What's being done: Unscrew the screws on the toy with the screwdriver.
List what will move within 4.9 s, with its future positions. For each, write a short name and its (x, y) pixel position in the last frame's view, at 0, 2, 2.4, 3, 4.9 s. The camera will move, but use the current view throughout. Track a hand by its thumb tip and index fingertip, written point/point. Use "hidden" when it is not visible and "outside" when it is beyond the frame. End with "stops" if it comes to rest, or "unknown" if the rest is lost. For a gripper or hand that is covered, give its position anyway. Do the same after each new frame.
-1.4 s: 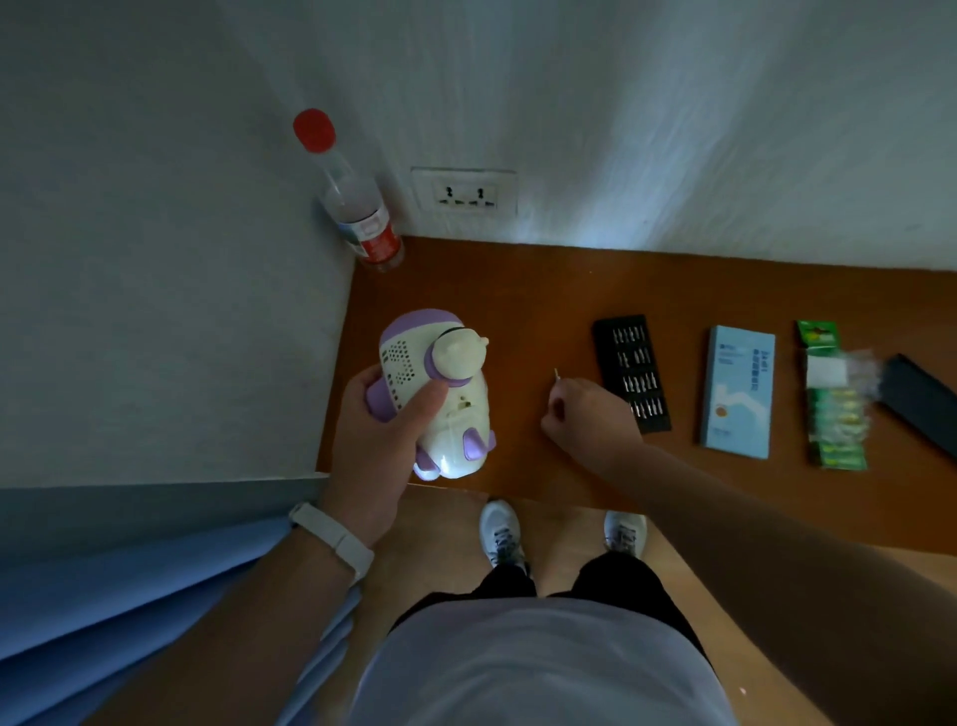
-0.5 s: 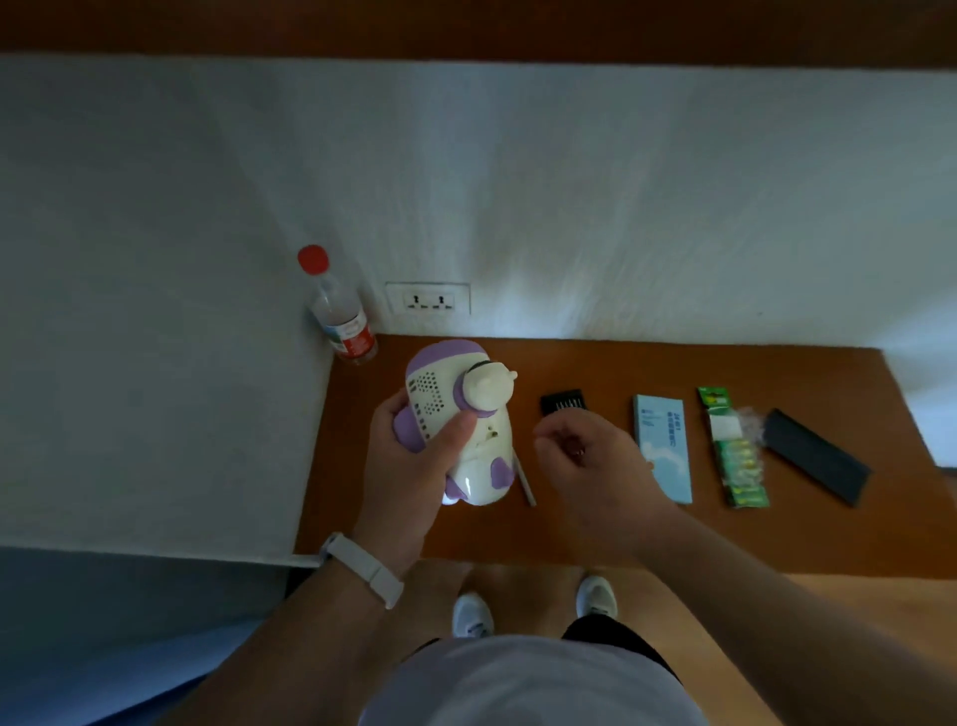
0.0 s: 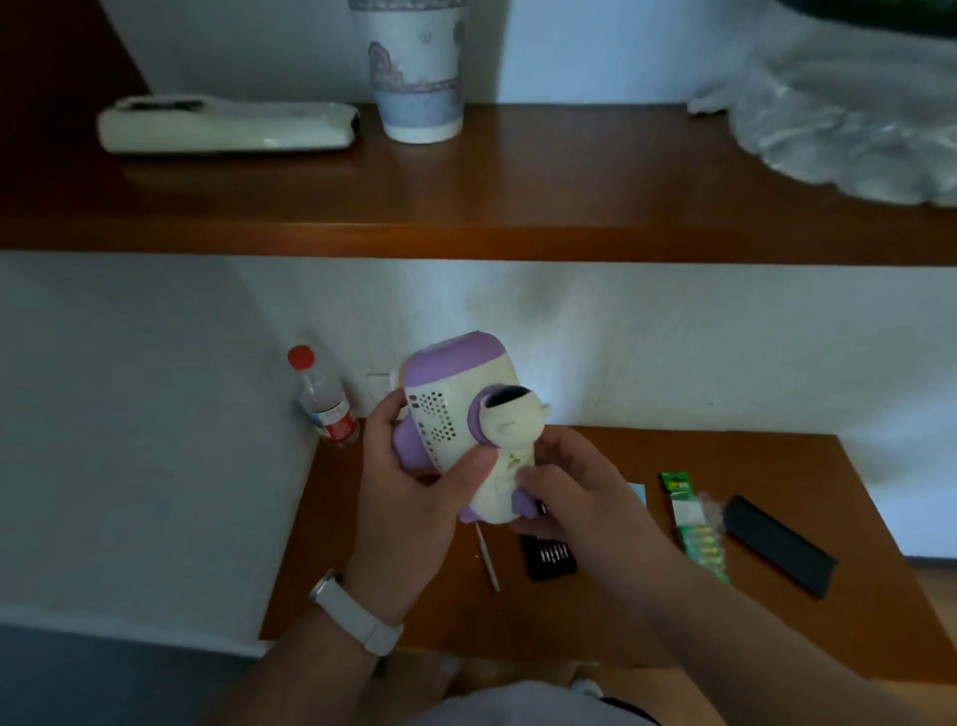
white and purple toy: (468, 425) hidden (510, 445) (485, 420) (457, 436)
small white battery cover: (520, 498) hidden hidden (551, 503) (519, 510)

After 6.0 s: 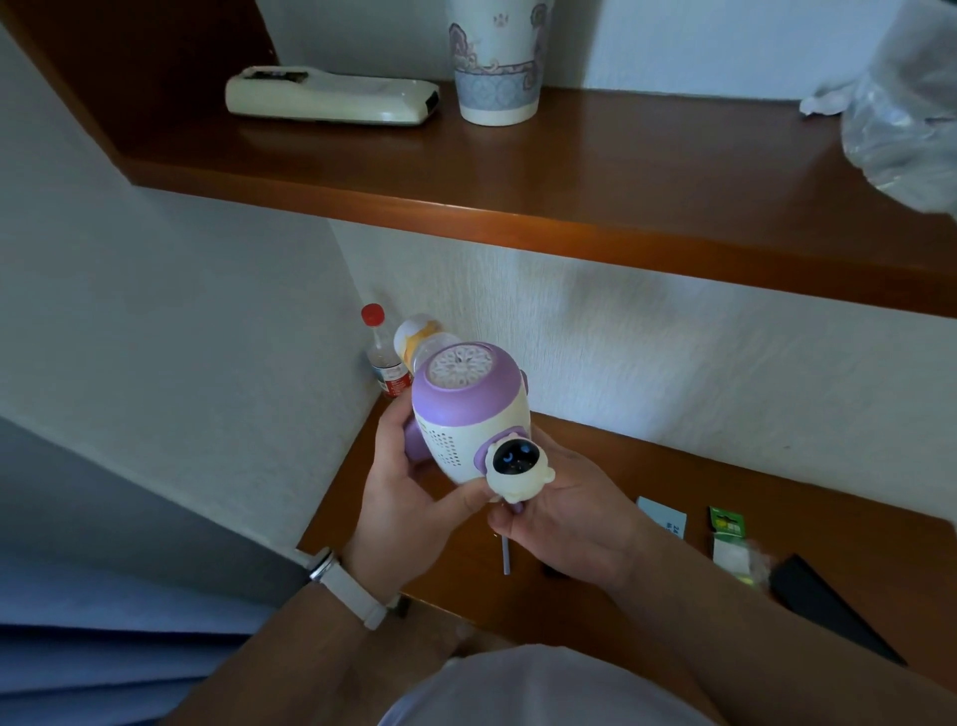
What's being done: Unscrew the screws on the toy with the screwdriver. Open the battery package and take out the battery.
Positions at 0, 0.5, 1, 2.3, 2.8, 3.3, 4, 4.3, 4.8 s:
white and purple toy: (473, 421) (464, 417) (460, 428) (417, 458) (399, 477) (397, 467) (400, 461) (374, 476) (368, 499)
small white battery cover: hidden (502, 499) (499, 507) (455, 494) (436, 503) (442, 488) (482, 488) (489, 523) (460, 541)
bunch of green batteries: hidden hidden hidden hidden (421, 509) (422, 497) (420, 490) (393, 503) (385, 528)
left hand: (502, 469)/(431, 388) (484, 465)/(417, 389) (479, 481)/(416, 401) (425, 468)/(395, 442) (397, 475)/(390, 460) (397, 468)/(384, 451) (399, 461)/(391, 449) (377, 470)/(371, 464) (367, 498)/(364, 486)
right hand: (499, 462)/(492, 434) (493, 455)/(471, 444) (487, 462)/(478, 452) (428, 496)/(454, 484) (410, 517)/(422, 505) (426, 496)/(429, 491) (469, 492)/(466, 490) (487, 510)/(475, 516) (457, 533)/(463, 557)

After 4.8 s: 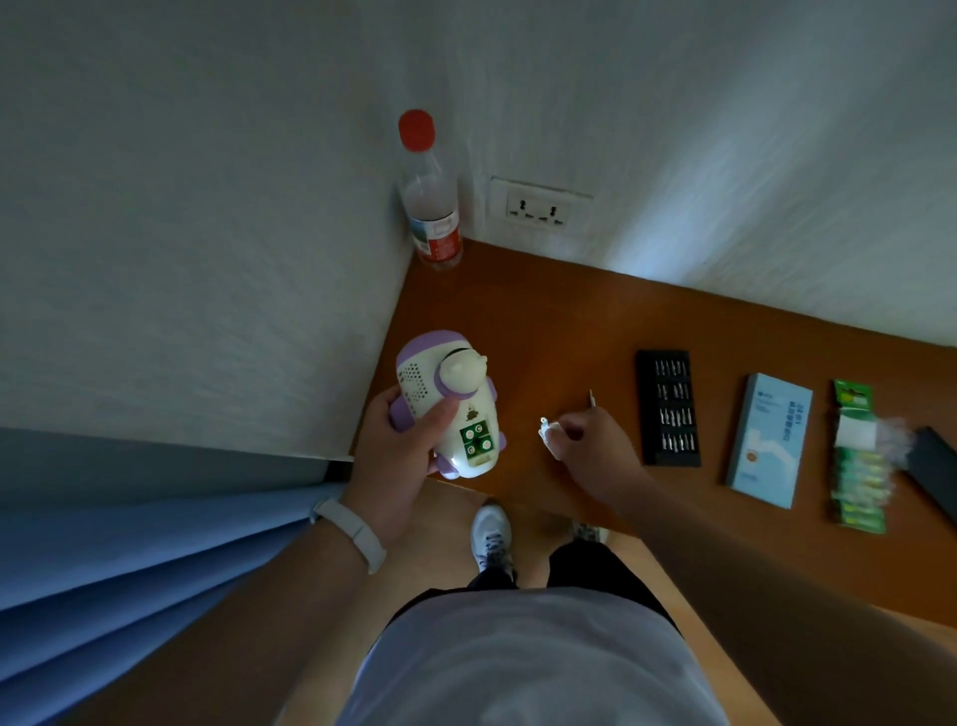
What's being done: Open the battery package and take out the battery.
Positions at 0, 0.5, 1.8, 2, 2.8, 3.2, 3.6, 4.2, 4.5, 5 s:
white and purple toy: (449, 404) (458, 409) (776, 338) (872, 374) (734, 304) (647, 313) (522, 369) (503, 368) (499, 368) (493, 368)
bunch of green batteries: (477, 439) (484, 445) hidden hidden (774, 432) (770, 431) (717, 436) (664, 453) (647, 459) (639, 468)
left hand: (455, 408)/(433, 385) (463, 414)/(439, 388) (789, 439)/(707, 281) (871, 467)/(808, 297) (784, 410)/(638, 280) (701, 343)/(582, 283) (540, 369)/(486, 347) (500, 366)/(482, 348) (499, 362)/(481, 344) (481, 376)/(467, 350)
right hand: (548, 429)/(561, 456) (566, 414)/(563, 415) (793, 381)/(742, 385) (895, 393)/(753, 367) (792, 393)/(731, 381) (776, 387)/(726, 389) (713, 398)/(680, 424) (661, 420)/(631, 441) (642, 428)/(629, 451) (637, 431)/(613, 452)

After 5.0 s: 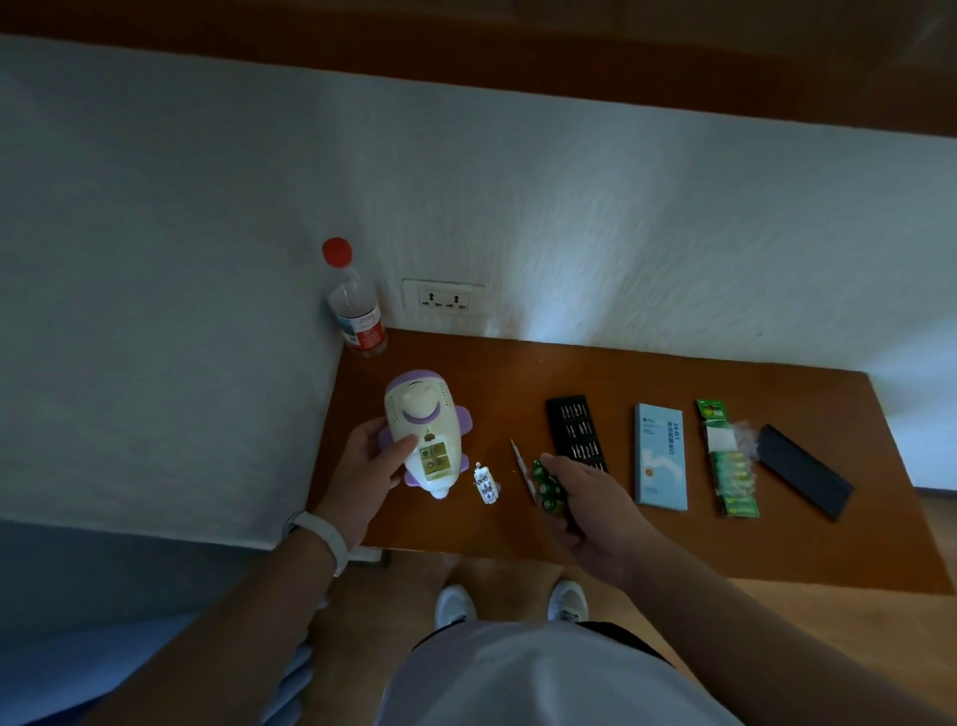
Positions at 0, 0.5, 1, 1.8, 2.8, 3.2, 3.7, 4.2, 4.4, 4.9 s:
bunch of green batteries: (549, 488) (571, 488) (724, 488) (824, 493) (893, 462) (921, 468) (954, 485) outside outside outside
light blue cardboard box: (659, 457) (659, 457) (659, 457) (663, 436) (856, 418) (864, 405) (887, 432) (943, 504) outside outside
left hand: (414, 439)/(400, 420) (455, 460)/(427, 416) (649, 479)/(621, 439) (694, 471)/(651, 424) (898, 460)/(906, 392) (894, 405)/(894, 361) (883, 331)/(892, 324) (956, 411)/outside outside outside
right hand: (542, 459)/(527, 479) (566, 462)/(556, 479) (719, 458)/(702, 473) (817, 467)/(817, 488) (891, 413)/(845, 433) (900, 437)/(862, 446) (927, 465)/(901, 471) outside outside outside

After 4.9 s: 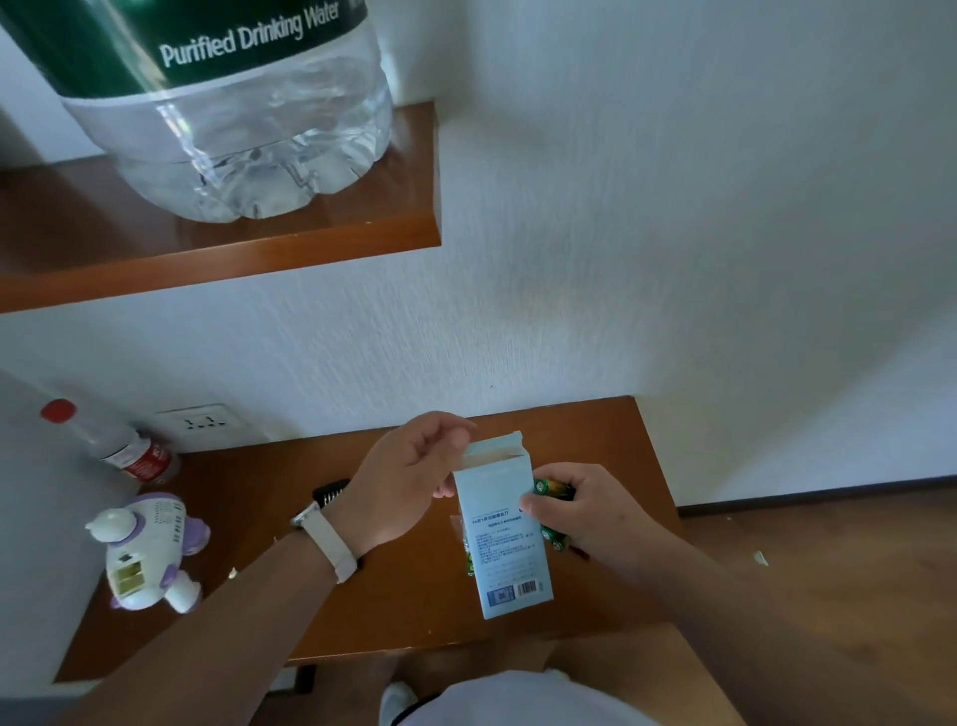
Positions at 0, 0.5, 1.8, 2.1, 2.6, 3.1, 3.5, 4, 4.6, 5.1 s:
bunch of green batteries: (553, 510) (535, 509) (409, 462) (401, 472) (410, 463) (422, 461) (418, 461) (425, 480) (413, 481) (405, 475)
light blue cardboard box: (502, 531) (484, 526) (358, 518) (338, 531) (372, 461) (376, 510) (372, 472) (378, 489) (367, 506) (360, 499)
left hand: (472, 431)/(479, 436) (443, 436)/(456, 466) (374, 467)/(370, 489) (374, 468)/(369, 487) (385, 470)/(386, 484) (403, 480)/(404, 490) (393, 486)/(394, 487) (390, 489)/(394, 493) (376, 487)/(381, 499) (373, 497)/(374, 505)
right hand: (520, 497)/(511, 502) (502, 498)/(494, 504) (403, 454)/(392, 457) (397, 463)/(385, 467) (403, 461)/(388, 466) (415, 474)/(409, 491) (405, 470)/(395, 466) (420, 481)/(412, 486) (415, 489)/(399, 492) (395, 483)/(391, 497)

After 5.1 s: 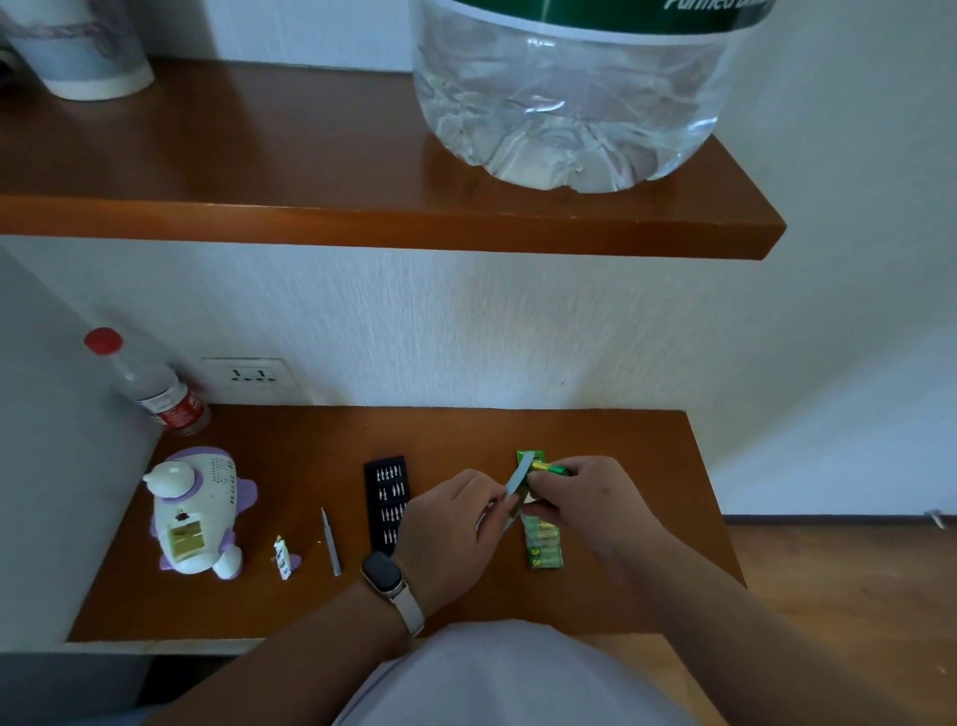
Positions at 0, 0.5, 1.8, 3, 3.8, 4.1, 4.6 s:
bunch of green batteries: (544, 473) (528, 486) hidden hidden hidden hidden hidden
light blue cardboard box: (513, 494) (505, 500) (525, 553) (333, 536) (338, 508) (397, 495) (502, 482)
single green battery: hidden hidden (456, 629) (415, 618) (370, 509) (416, 454) (524, 448)
left hand: (510, 492)/(500, 498) (497, 484)/(490, 493) (518, 455)/(516, 474) (300, 486)/(303, 504) (319, 459)/(321, 473) (389, 439)/(389, 456) (488, 416)/(494, 434)
right hand: (533, 479)/(526, 493) (517, 493)/(513, 509) (524, 474)/(521, 471) (424, 620)/(414, 598) (394, 516)/(394, 514) (440, 465)/(434, 452) (540, 450)/(543, 433)

